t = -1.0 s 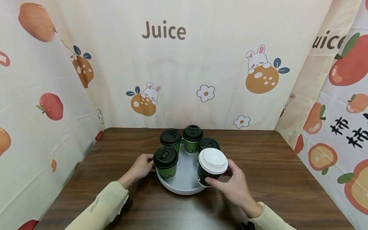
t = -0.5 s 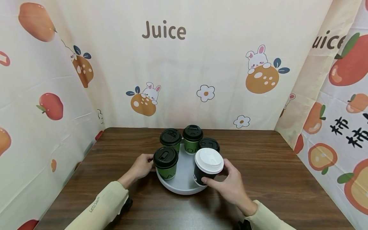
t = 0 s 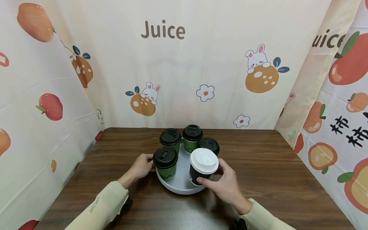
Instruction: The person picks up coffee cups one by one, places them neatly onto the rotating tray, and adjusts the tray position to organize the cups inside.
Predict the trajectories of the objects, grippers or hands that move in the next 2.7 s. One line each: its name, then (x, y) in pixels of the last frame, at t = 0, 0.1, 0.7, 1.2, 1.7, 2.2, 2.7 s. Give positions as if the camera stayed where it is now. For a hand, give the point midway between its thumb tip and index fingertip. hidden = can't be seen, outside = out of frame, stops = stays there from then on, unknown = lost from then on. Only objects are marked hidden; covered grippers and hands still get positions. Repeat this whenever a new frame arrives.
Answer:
black coffee cup with white lid: (203, 167) (202, 167) (198, 167) (195, 169) (193, 171) (193, 172) hidden
right hand: (203, 171) (202, 171) (198, 172) (194, 175) (193, 178) (193, 178) unknown

